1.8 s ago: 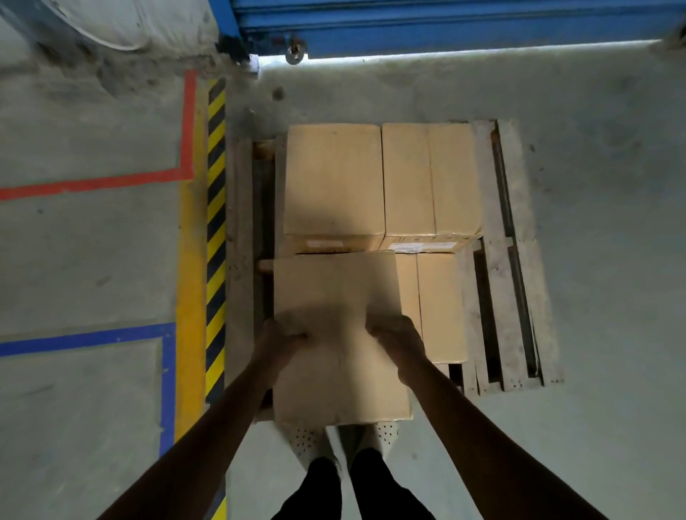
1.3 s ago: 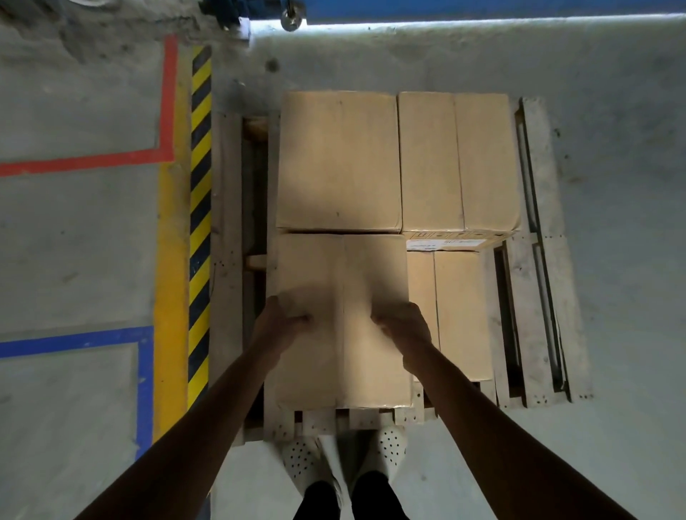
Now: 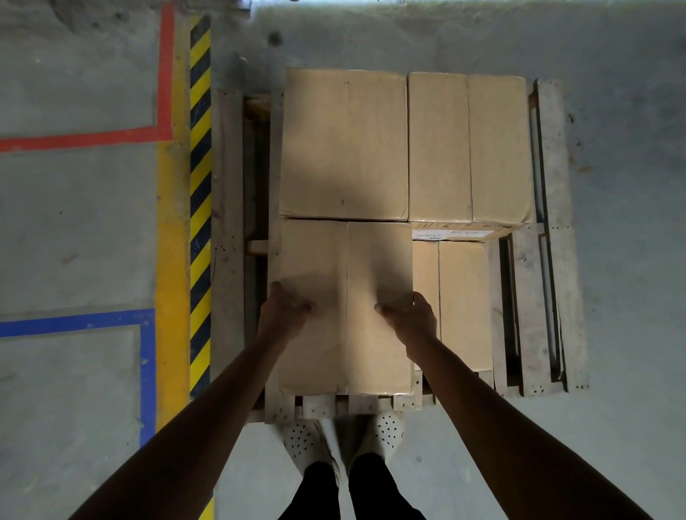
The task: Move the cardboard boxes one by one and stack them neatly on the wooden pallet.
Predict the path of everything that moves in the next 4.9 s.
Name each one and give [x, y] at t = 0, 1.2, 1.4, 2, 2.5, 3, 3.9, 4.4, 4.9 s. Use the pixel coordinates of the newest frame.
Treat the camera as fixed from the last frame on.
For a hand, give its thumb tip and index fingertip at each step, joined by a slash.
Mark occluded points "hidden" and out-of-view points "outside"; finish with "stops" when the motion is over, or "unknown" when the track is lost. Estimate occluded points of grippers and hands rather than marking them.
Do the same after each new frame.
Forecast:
brown cardboard box: [345, 307] [353, 268] stops
brown cardboard box: hidden hidden outside outside outside outside outside outside [421, 393]
left hand: [314, 307]/[288, 290] [287, 413]/[240, 379] [267, 466]/[228, 434] outside outside outside outside outside outside
right hand: [376, 303]/[402, 295] [431, 412]/[459, 381] [417, 445]/[436, 413] outside outside outside outside unknown

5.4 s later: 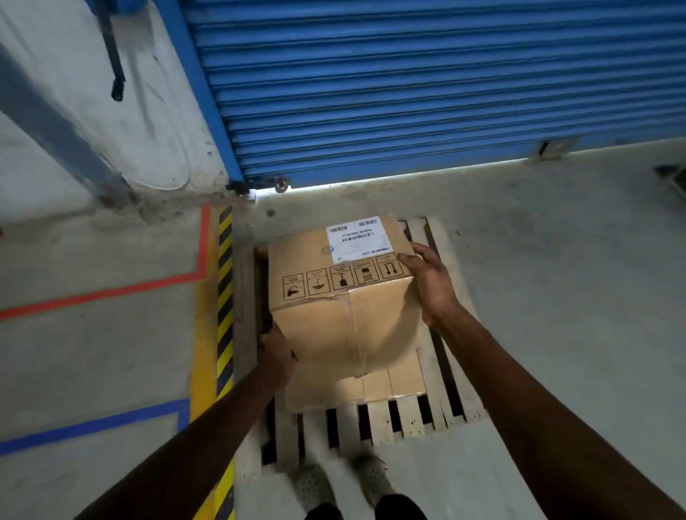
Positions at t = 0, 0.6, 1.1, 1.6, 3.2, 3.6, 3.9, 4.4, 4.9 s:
brown cardboard box: [345, 297] [346, 253] [347, 183] [367, 163] hidden hidden hidden [369, 280] [431, 313]
left hand: [275, 317]/[287, 321] [281, 201]/[299, 208] [252, 131]/[283, 135] [268, 109]/[273, 86] unknown
right hand: [402, 256]/[401, 246] [429, 224]/[416, 203] [468, 154]/[451, 121] [483, 121]/[454, 135] unknown

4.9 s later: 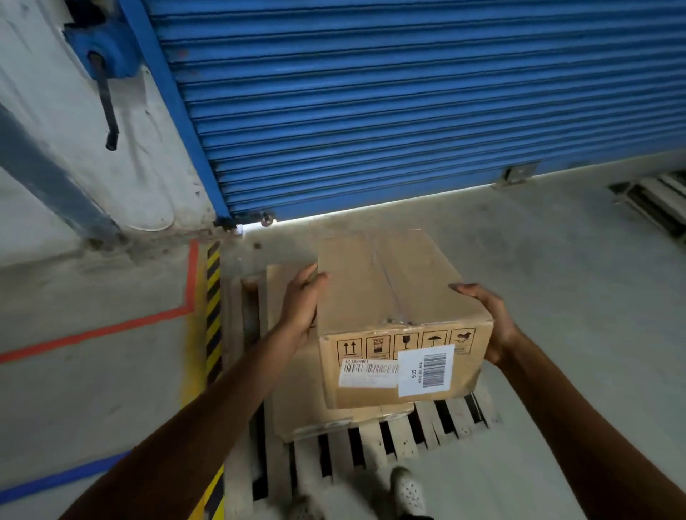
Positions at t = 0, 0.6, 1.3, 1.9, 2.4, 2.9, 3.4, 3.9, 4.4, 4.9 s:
brown cardboard box: [399, 316] [415, 351] [387, 366] [381, 365] [380, 366] [383, 366] [380, 359] stops
left hand: [328, 276]/[332, 266] [376, 350]/[374, 339] [352, 369]/[353, 373] [347, 370]/[346, 370] [350, 422]/[345, 379] [355, 424]/[346, 379] [299, 405]/[278, 395] [270, 432]/[277, 429] [282, 426]/[288, 420] [272, 380]/[282, 384]
right hand: [456, 285]/[440, 291] [441, 346]/[441, 351] [411, 373]/[412, 364] [401, 372]/[406, 363] [401, 376]/[404, 366] [400, 376]/[412, 366] [313, 394]/[320, 367] [293, 417]/[294, 391] [290, 418]/[296, 392] [292, 426]/[289, 391]

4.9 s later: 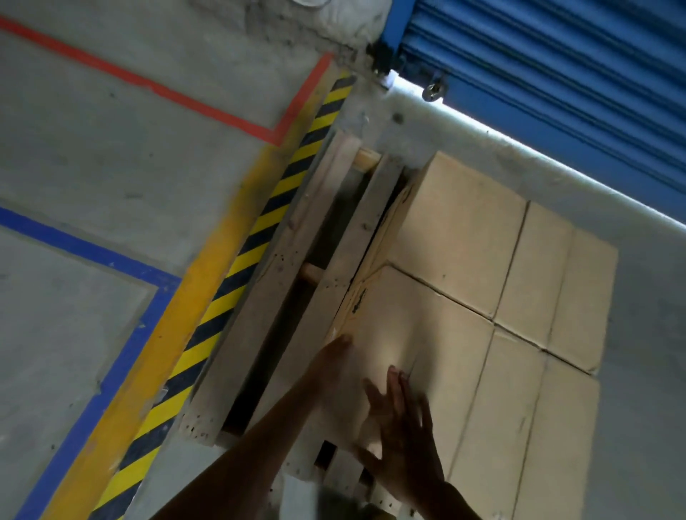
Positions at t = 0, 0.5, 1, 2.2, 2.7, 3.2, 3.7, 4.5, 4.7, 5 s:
left hand: [350, 338]/[356, 348] [373, 363]/[360, 317] [382, 244]/[369, 232] [509, 316]/[502, 283] [521, 308]/[515, 280] [533, 402]/[522, 361] outside/[502, 478] [433, 516]/[486, 462] [388, 479]/[430, 425] [394, 455]/[419, 407]
right hand: [345, 445]/[369, 379] [366, 474]/[366, 390] [428, 314]/[452, 282] [567, 320]/[597, 312] [602, 310]/[594, 326] [554, 385]/[584, 371] [544, 516]/outside [518, 507]/[468, 488] [452, 481]/[429, 464] [413, 449]/[400, 443]

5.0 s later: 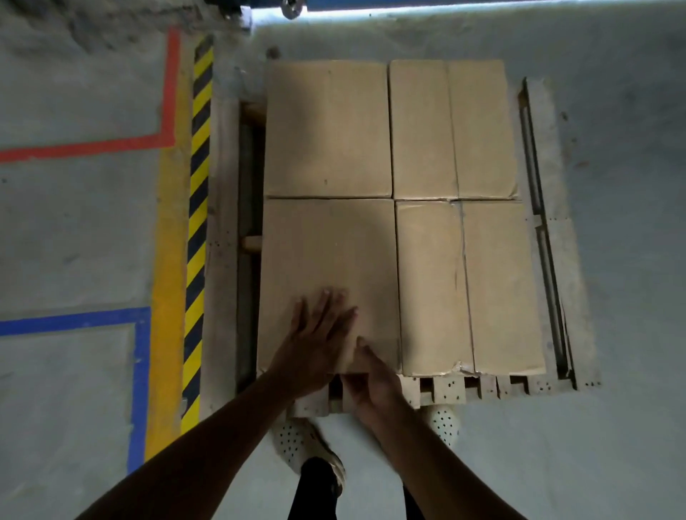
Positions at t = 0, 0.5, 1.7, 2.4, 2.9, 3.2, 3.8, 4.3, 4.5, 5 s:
left hand: [342, 360]/[350, 309] [348, 344]/[341, 293] [275, 168]/[274, 172] [289, 176]/[264, 164] [380, 231]/[373, 204] [383, 231]/[375, 206] [389, 257]/[377, 224] [391, 199]/[381, 172] stops
right hand: [352, 346]/[351, 347] [354, 355]/[352, 373] [380, 175]/[393, 169] [413, 213]/[414, 190] [408, 219]/[417, 191] [407, 223]/[418, 196] [401, 258]/[420, 225] [403, 203]/[414, 177] [405, 209]/[414, 182] [404, 211]/[415, 182]

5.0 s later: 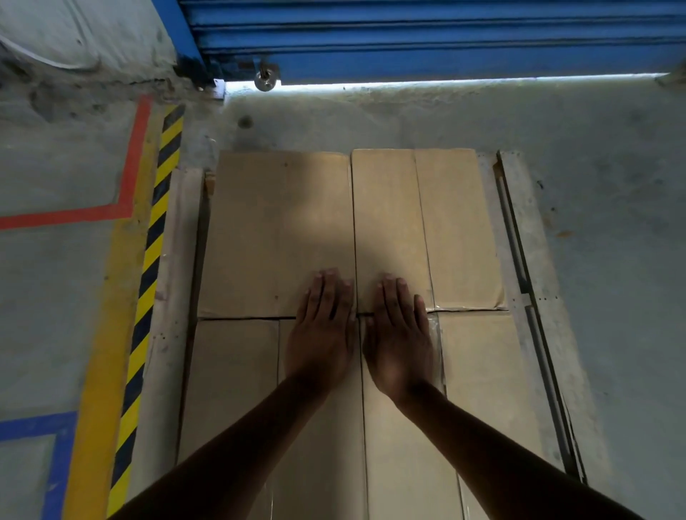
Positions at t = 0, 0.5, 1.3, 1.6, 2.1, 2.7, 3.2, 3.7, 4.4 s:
left hand: [349, 314]/[343, 283] [348, 315]/[345, 283] [351, 312]/[344, 280] [350, 314]/[345, 279] [361, 361]/[349, 318] outside/[350, 468] outside/[350, 466] stops
right hand: [372, 323]/[385, 286] [372, 321]/[383, 286] [370, 313]/[382, 281] [371, 314]/[382, 281] [372, 369]/[382, 328] outside/[388, 461] outside/[386, 460] [376, 513]/[386, 459] [370, 515]/[384, 460]

